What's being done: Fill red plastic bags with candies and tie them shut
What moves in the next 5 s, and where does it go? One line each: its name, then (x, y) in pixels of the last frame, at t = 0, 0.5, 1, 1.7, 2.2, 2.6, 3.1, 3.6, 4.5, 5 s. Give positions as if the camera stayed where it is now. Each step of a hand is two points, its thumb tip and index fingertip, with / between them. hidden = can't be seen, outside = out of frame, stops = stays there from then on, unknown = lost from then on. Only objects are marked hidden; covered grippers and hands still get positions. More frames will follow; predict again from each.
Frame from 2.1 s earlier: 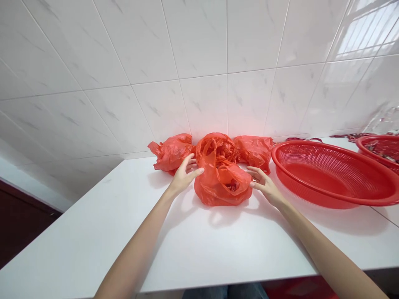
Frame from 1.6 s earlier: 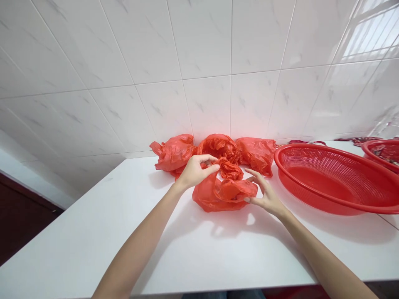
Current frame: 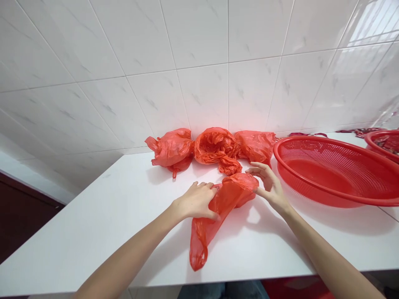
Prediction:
red plastic bag with candies: (224, 199) (227, 198) (232, 192) (229, 190) (232, 188) (225, 189) (222, 193) (228, 193) (226, 190) (224, 193)
left hand: (216, 214)/(213, 204) (216, 189)/(220, 197) (227, 184)/(225, 160) (231, 190)/(234, 190) unknown
right hand: (250, 185)/(251, 164) (249, 187)/(249, 165) (248, 186)/(249, 165) (248, 185)/(249, 167) (251, 179)/(247, 176) (255, 177)/(251, 174) (260, 180)/(257, 182) (263, 180)/(263, 180) (254, 177)/(255, 180) (248, 192)/(244, 172)

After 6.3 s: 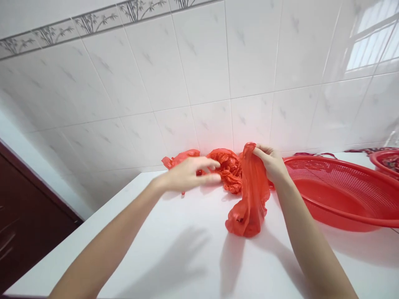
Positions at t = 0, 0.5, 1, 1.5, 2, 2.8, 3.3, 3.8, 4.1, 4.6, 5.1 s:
red plastic bag with candies: (251, 198) (251, 194) (232, 192) (233, 192) (227, 195) (222, 200) (218, 207) (222, 202) (215, 188) (219, 184) (238, 200)
left hand: (222, 178)/(223, 168) (245, 264)/(260, 217) (216, 142)/(217, 144) (231, 154)/(231, 159) (224, 151)/(220, 157) (223, 197)/(209, 182) (223, 190)/(211, 185) (211, 175)/(210, 174) (200, 170)/(197, 168) (197, 152)/(195, 153) (234, 171)/(233, 157)
right hand: (249, 147)/(250, 153) (254, 146)/(256, 152) (254, 143)/(259, 150) (231, 154)/(236, 158) (224, 166)/(226, 171) (226, 178)/(227, 178) (215, 188)/(216, 187) (233, 177)/(234, 179) (244, 178)/(249, 181) (236, 159)/(237, 161) (228, 164)/(226, 164)

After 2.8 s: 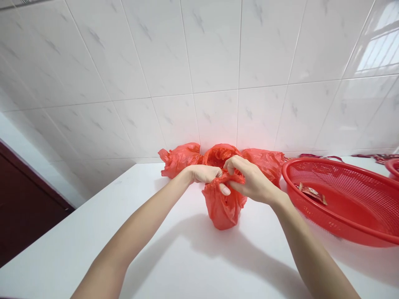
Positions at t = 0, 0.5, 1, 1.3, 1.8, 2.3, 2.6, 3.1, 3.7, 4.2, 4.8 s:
red plastic bag with candies: (224, 202) (219, 210) (224, 205) (217, 187) (222, 185) (244, 206) (236, 218) (129, 160) (119, 181) stops
crumpled red plastic bag: (239, 185) (239, 185) (239, 185) (239, 185) (239, 185) (239, 185) (239, 185) (239, 185) (239, 185) (238, 177) (232, 170)
left hand: (228, 201)/(212, 182) (229, 193)/(214, 186) (214, 174)/(212, 172) (201, 167)/(197, 164) (199, 146)/(197, 147) (244, 173)/(243, 155) (228, 173)/(229, 159) (116, 135)/(115, 129) (173, 181)/(172, 181) (238, 185)/(237, 181) (237, 183)/(235, 178)
right hand: (232, 180)/(233, 179) (219, 190)/(220, 189) (242, 179)/(244, 182) (256, 182)/(262, 186) (248, 158)/(248, 161) (237, 163)/(235, 164) (250, 157)/(247, 158) (292, 138)/(293, 148) (268, 150)/(269, 157) (246, 169)/(243, 163) (242, 169)/(239, 164)

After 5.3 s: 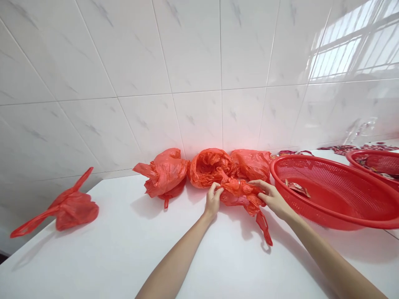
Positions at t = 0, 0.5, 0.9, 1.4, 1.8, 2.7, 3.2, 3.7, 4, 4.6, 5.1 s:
crumpled red plastic bag: (242, 195) (269, 218) (297, 246) (299, 250) (280, 196) (265, 223) (253, 203) (254, 213) (264, 232) (254, 221) (254, 228)
small wadded red plastic bag: (224, 177) (237, 183) (241, 183) (232, 171) (217, 165) (215, 168) stops
left hand: (223, 188)/(221, 190) (235, 192)/(241, 187) (240, 187)/(241, 180) (229, 177)/(231, 168) (218, 176)/(217, 169) (207, 194)/(208, 202) (223, 216)/(220, 213) (214, 210)/(210, 205) (205, 201)/(200, 195) (222, 214)/(221, 222) (208, 242)/(206, 244)
right hand: (258, 197)/(248, 185) (260, 211)/(244, 200) (261, 222)/(255, 223) (259, 224)/(256, 226) (260, 196)/(253, 190) (264, 191)/(264, 193) (236, 224)/(231, 219) (242, 215)/(236, 209) (248, 210)/(238, 196) (254, 214)/(240, 211) (257, 204)/(247, 193)

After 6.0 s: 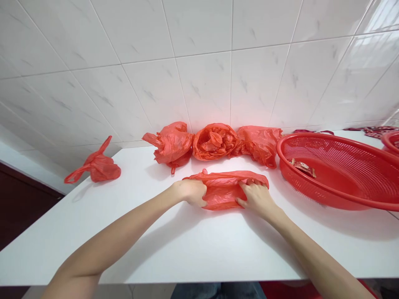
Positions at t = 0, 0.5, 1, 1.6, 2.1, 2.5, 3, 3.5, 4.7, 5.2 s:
crumpled red plastic bag: (225, 189) (225, 190) (226, 188) (227, 191) (227, 192) (229, 192) (229, 193) (230, 192) (233, 197) (234, 197)
left hand: (204, 203)/(198, 205) (206, 200)/(205, 203) (206, 200)/(204, 202) (208, 197)/(208, 188) (208, 202)/(205, 192) (212, 197)/(207, 195) (214, 198)/(214, 187) (216, 196)/(214, 192) (205, 200)/(205, 205) (205, 200)/(205, 205)
right hand: (240, 196)/(241, 188) (240, 200)/(242, 198) (243, 193)/(239, 192) (242, 205)/(234, 186) (241, 199)/(238, 185) (242, 209)/(234, 182) (242, 201)/(237, 187) (242, 201)/(235, 185) (305, 165)/(289, 161) unknown

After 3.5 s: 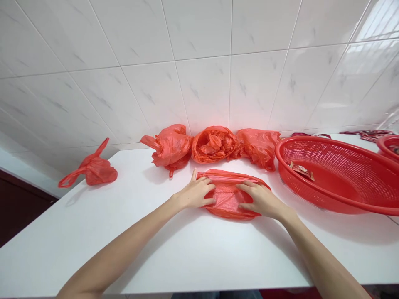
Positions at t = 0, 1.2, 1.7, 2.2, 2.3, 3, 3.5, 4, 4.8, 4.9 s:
crumpled red plastic bag: (229, 195) (232, 201) (233, 201) (232, 201) (232, 199) (228, 201) (225, 201) (222, 201) stops
bunch of red and gold candy packets: (302, 172) hidden hidden (291, 160) (295, 147) (216, 196) (224, 198) (222, 194) (221, 198) (222, 199)
left hand: (215, 200)/(213, 195) (205, 204)/(204, 209) (204, 204)/(204, 210) (204, 203)/(205, 205) (204, 203)/(205, 204) (204, 204)/(211, 197) (214, 201)/(217, 193) (218, 200)/(219, 209) (224, 220)/(223, 203) (223, 223)/(222, 203)
right hand: (241, 205)/(234, 188) (305, 170)/(289, 165) unknown

